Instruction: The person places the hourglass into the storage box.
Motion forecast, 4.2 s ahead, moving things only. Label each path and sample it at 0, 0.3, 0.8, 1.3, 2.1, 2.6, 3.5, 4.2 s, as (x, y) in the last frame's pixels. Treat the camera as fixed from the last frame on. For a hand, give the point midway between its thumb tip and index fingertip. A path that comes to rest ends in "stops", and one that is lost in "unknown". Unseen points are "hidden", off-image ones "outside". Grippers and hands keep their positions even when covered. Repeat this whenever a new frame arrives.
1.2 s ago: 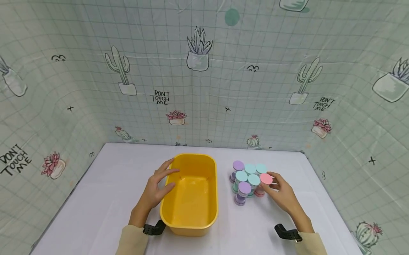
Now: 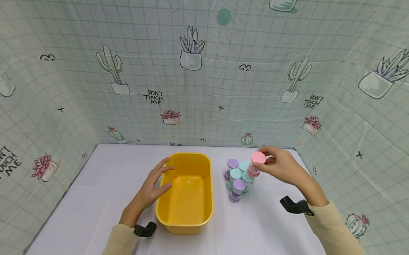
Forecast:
pink hourglass: (256, 164) (232, 156) (197, 160) (184, 173) (179, 177) stops
right hand: (255, 160) (232, 152) (197, 156) (184, 168) (178, 171) (185, 165) (251, 157) (253, 165)

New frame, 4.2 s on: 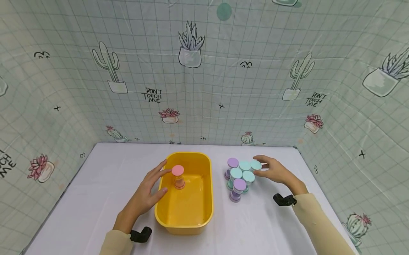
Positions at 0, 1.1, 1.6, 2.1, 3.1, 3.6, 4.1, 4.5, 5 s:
mint green hourglass: (254, 170) (261, 163) (256, 148) (233, 146) (196, 164) (193, 171) (191, 174) stops
right hand: (253, 164) (262, 157) (256, 142) (232, 140) (195, 160) (192, 168) (191, 170) (192, 173) (192, 169)

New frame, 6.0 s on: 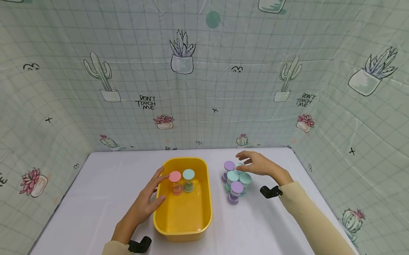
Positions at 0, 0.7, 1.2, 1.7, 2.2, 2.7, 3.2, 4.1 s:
mint green hourglass: (240, 170) (241, 168) (242, 168) (243, 164) (241, 150) (227, 145) (204, 157) (180, 190)
right hand: (237, 162) (239, 161) (241, 165) (243, 159) (241, 144) (227, 141) (203, 153) (179, 187)

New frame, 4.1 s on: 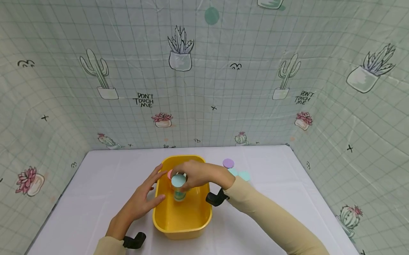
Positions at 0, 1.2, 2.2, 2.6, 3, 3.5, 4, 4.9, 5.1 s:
mint green hourglass: (243, 178) (243, 178) (243, 178) (243, 178) (243, 178) (243, 182) (244, 181) (235, 150) (225, 151)
right hand: (178, 185) (174, 192) (192, 170) (222, 161) (242, 168) (242, 179) (244, 176) (235, 147) (225, 148)

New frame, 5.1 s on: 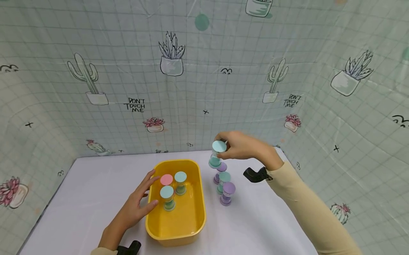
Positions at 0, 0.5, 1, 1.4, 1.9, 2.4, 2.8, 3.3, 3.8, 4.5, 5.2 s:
mint green hourglass: (217, 154) (198, 163) (186, 180) (183, 191) (184, 195) stops
right hand: (218, 151) (199, 158) (186, 175) (183, 187) (182, 193) (182, 194) (180, 193) (181, 193) (180, 185) (219, 154) (218, 166)

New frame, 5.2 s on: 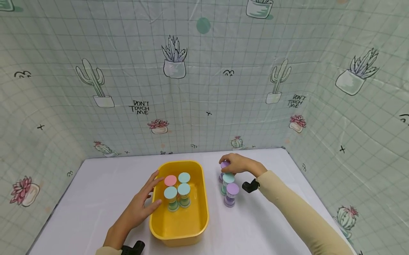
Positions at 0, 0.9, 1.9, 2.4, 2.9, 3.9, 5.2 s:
purple hourglass: (224, 171) (235, 166) (233, 160) (227, 157) (209, 157) (174, 200) (169, 209)
right hand: (222, 167) (235, 163) (233, 157) (227, 154) (210, 155) (175, 196) (171, 206)

